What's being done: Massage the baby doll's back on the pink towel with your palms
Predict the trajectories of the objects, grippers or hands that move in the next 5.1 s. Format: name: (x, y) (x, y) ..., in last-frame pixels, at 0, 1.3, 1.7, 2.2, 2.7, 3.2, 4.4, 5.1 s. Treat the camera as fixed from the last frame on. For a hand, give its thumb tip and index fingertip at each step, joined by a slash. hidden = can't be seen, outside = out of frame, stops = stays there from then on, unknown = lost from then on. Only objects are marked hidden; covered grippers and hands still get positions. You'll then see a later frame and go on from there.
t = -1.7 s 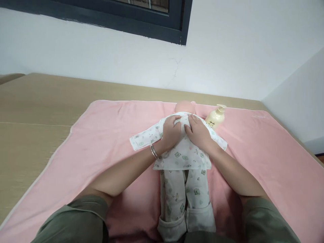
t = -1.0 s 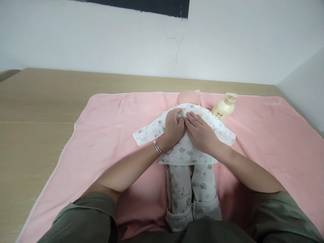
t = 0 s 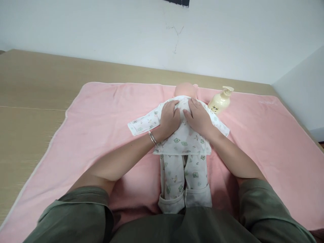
left hand: (176, 109)/(180, 102) (182, 113)/(182, 103) (182, 113)/(180, 104) (183, 112)/(184, 106) (183, 113)/(182, 104) (183, 113)/(182, 103) (181, 110)/(177, 104) (181, 110)/(180, 103)
right hand: (185, 110)/(187, 101) (188, 111)/(191, 111) (188, 115)/(193, 112) (186, 113)/(189, 101) (187, 113)/(189, 101) (188, 114)/(190, 103) (187, 112)/(189, 105) (186, 111)/(190, 102)

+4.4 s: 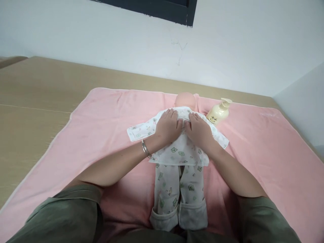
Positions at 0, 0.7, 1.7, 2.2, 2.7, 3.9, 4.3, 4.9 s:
left hand: (180, 119)/(177, 113) (180, 119)/(179, 112) (182, 123)/(180, 114) (181, 122)/(179, 115) (180, 120)/(176, 111) (177, 115)/(178, 109) (197, 90)/(208, 92) (192, 100)/(205, 101)
right hand: (186, 122)/(189, 114) (185, 120)/(190, 111) (186, 121)/(192, 110) (186, 120)/(191, 111) (187, 125)/(187, 121) (189, 122)/(187, 111) (223, 105)/(223, 92) (214, 105)/(217, 99)

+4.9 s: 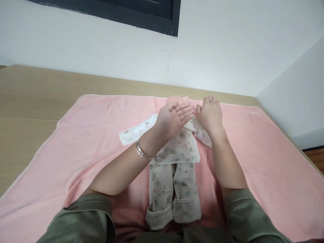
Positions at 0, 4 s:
left hand: (178, 102)/(192, 102) (169, 115)/(171, 107)
right hand: (200, 105)/(203, 100) (173, 126)/(165, 120)

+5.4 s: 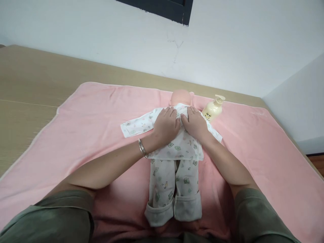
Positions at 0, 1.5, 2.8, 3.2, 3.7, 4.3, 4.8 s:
left hand: (177, 117)/(176, 111) (178, 118)/(177, 109) (179, 119)/(179, 118) (173, 114)/(174, 108) (175, 114)/(176, 109) (174, 114)/(174, 109) (178, 121)/(178, 111)

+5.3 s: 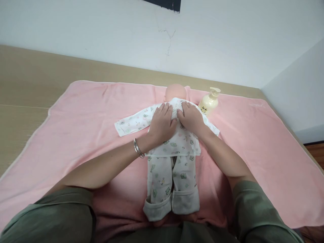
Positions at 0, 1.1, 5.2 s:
left hand: (173, 118)/(173, 106) (171, 112)/(170, 104) (191, 81)/(202, 83)
right hand: (179, 110)/(181, 104) (178, 112)/(180, 103) (208, 89)/(208, 75)

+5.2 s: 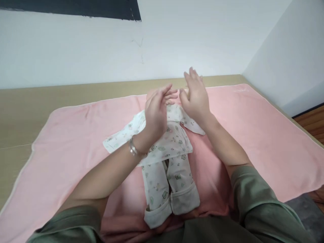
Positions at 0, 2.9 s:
left hand: (159, 85)/(173, 84) (152, 98)/(162, 89)
right hand: (180, 89)/(177, 75) (183, 86)/(180, 89)

